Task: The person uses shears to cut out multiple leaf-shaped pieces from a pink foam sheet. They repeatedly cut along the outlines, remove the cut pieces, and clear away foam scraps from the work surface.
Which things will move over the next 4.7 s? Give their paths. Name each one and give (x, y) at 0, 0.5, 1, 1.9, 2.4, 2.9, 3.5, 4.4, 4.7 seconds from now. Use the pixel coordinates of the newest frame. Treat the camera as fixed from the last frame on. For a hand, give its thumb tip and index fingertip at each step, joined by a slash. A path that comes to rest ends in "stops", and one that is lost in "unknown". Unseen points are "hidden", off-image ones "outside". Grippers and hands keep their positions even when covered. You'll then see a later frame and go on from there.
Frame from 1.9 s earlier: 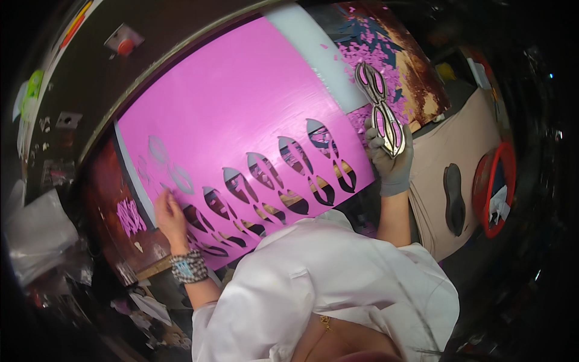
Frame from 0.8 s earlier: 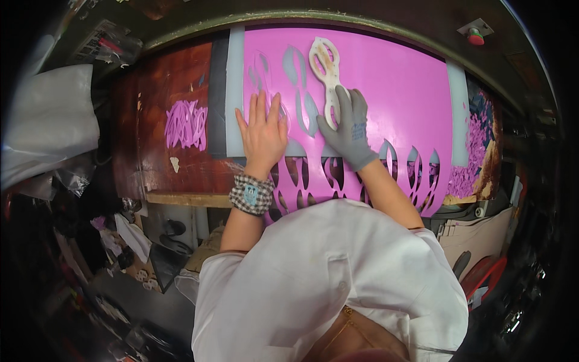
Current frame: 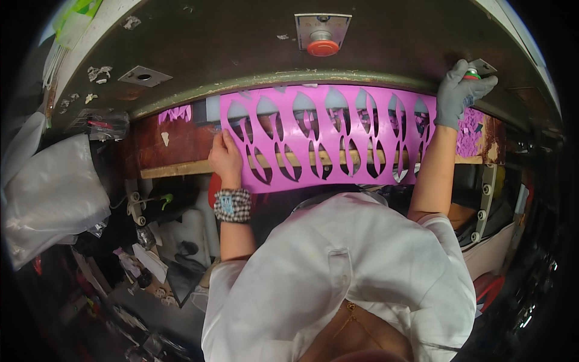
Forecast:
metal cutting die: (299, 58) (299, 58) (299, 58) (431, 170) (386, 194) (344, 193) (365, 159) (317, 102) (317, 102)
pink foam sheet: (327, 136) (336, 140) (331, 149) (326, 180) (325, 198) (325, 198) (325, 198) (315, 156) (318, 151)
wooden sliding press table: (172, 145) (174, 157) (169, 173) (157, 202) (157, 202) (157, 202) (157, 202) (163, 172) (162, 163)
pink leaf-shaped foam cutout: hidden hidden hidden (426, 155) (381, 172) (324, 172) (238, 192) (209, 165) (208, 152)
left hand: (226, 132)/(228, 135) (226, 137)/(227, 143) (224, 167)/(221, 163) (291, 178)/(282, 157) (325, 182)/(323, 178) (339, 178)/(327, 171) (208, 182)/(220, 175) (198, 175)/(201, 175) (196, 159)/(198, 161)
right hand: (455, 55)/(493, 78) (447, 123)/(445, 126) (397, 113)/(407, 97) (426, 209)/(437, 183) (405, 227)/(394, 192) (359, 242)/(365, 201) (365, 200)/(380, 169) (450, 65)/(485, 77) (440, 62)/(484, 74)

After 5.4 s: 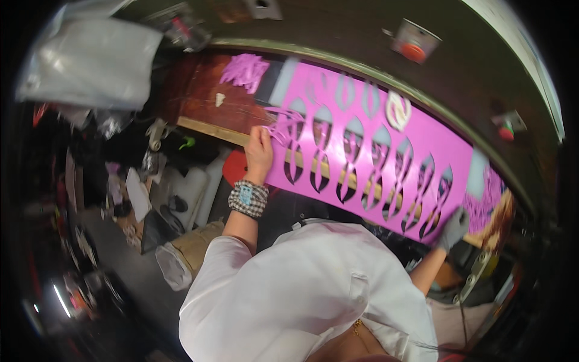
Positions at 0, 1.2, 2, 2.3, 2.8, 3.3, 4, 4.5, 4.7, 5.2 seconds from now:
metal cutting die: (398, 109) (420, 111) (414, 128) (414, 134) hidden hidden (420, 164) (463, 215) (489, 267) (481, 269)
pink foam sheet: (369, 152) (376, 137) (382, 147) (369, 171) (363, 196) (379, 163) (383, 196) (377, 210) (381, 215) (376, 222)
wooden sliding press table: (213, 100) (215, 88) (215, 88) (202, 127) (217, 142) (235, 108) (194, 159) stops
pink leaf-shaped foam cutout: (282, 125) (238, 97) hidden hidden hidden hidden hidden hidden hidden hidden
left hand: (262, 127)/(262, 128) (330, 108)/(327, 89) (283, 126)/(281, 111) (263, 171)/(260, 169) (272, 152)/(269, 156) (273, 130)/(269, 141) (335, 165)/(333, 141) (337, 195)/(340, 171) (336, 199)/(340, 174) (336, 205)/(340, 181)
right hand: (462, 207)/(460, 208) (424, 143)/(431, 135) (402, 154)/(423, 142) (419, 150)/(441, 141) (475, 136)/(505, 152) (471, 178)/(471, 184) (404, 192)/(432, 172) (462, 254)/(467, 243) (481, 294)/(483, 277) (468, 284)/(475, 271)

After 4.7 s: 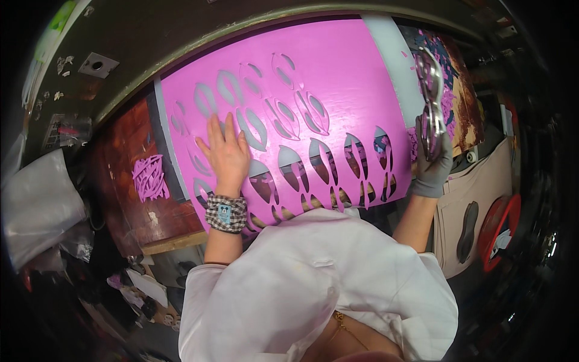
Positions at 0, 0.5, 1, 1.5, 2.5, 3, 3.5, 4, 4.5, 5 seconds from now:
metal cutting die: (431, 104) (419, 109) (334, 83) (337, 97) (337, 97) outside outside outside outside outside
pink foam sheet: (285, 122) (283, 129) (289, 142) (288, 171) (213, 36) (200, 28) (190, 6) outside outside (185, 8)
wooden sliding press table: (127, 181) (127, 181) (135, 204) (152, 220) outside (93, 18) (93, 18) (93, 18) (93, 18) (87, 44)
left hand: (240, 134)/(229, 115) (242, 139)/(230, 120) (206, 208)/(191, 196) (200, 218)/(187, 212) (133, 100)/(129, 101) (139, 50)/(134, 48) unknown
right hand: (443, 133)/(436, 119) (419, 131)/(420, 116) (339, 116)/(346, 97) (380, 88)/(411, 64) outside/(292, 5) (209, 3)/outside outside outside outside outside

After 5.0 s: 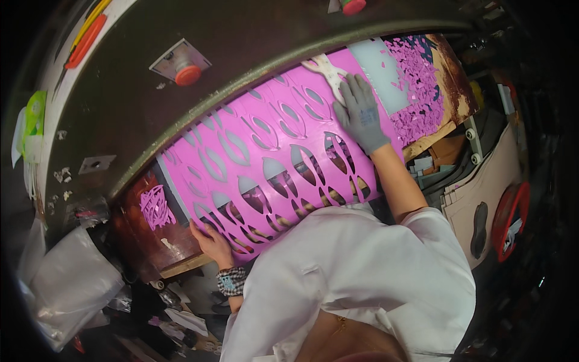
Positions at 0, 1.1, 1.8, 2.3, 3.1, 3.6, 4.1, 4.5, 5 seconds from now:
metal cutting die: (331, 76) hidden outside outside outside outside outside stops
pink foam sheet: (276, 154) (289, 128) (244, 77) (244, 77) (244, 77) (244, 77) outside outside outside
wooden sliding press table: (154, 235) (444, 37) (102, 129) stops
left hand: (205, 224)/(192, 218) (171, 193)/(170, 191) unknown
right hand: (335, 105)/(341, 86) (358, 64)/(361, 71) outside outside outside outside outside outside outside

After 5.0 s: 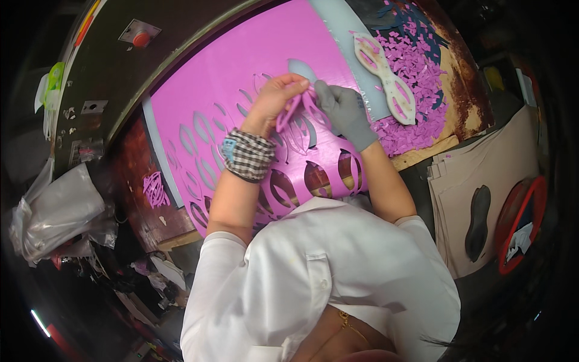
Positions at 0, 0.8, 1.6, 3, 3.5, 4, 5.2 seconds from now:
pink foam sheet: (253, 113) (254, 144) (265, 155) (260, 164) (267, 176) (257, 180) (241, 198)
bunch of pink foam cutouts: (299, 110) (287, 143) (232, 137) (263, 206) (196, 185) (252, 216) (184, 239)
left hand: (304, 78)/(307, 82) (304, 167)/(302, 150) (208, 111)/(218, 114) (271, 168)/(278, 170) (185, 151)/(186, 154) (265, 206)/(261, 199) (222, 234)/(216, 230)
right hand: (318, 88)/(323, 101) (339, 136)/(337, 142) (312, 164)/(317, 173) (276, 172)/(283, 186) (302, 199)/(308, 201) (287, 179)/(285, 197) (245, 225)/(253, 221)

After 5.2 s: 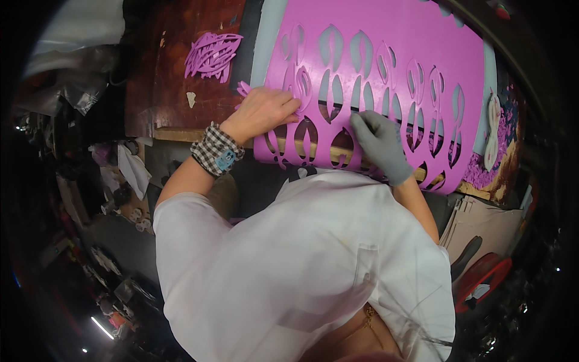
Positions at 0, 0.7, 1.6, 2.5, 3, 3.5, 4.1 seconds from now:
pink foam sheet: (375, 91) (372, 74) (368, 64) (392, 79) (400, 82) (400, 82) (409, 92)
bunch of pink foam cutouts: (249, 92) (275, 104) (193, 38) (220, 56) stops
small bunch of pink foam cutouts: hidden hidden hidden (377, 67) (389, 88) (391, 90) (339, 14)
left hand: (294, 117)/(292, 108) (294, 79)/(298, 86) (207, 43)/(201, 39) (382, 48)/(379, 36) (391, 67)/(389, 77) (397, 79)/(396, 88) outside/(344, 2)
right hand: (354, 119)/(353, 122) (297, 80)/(295, 101) (340, 101)/(331, 105) (426, 115)/(419, 112) (401, 93)/(387, 107) (397, 90)/(385, 110) (378, 136)/(379, 152)

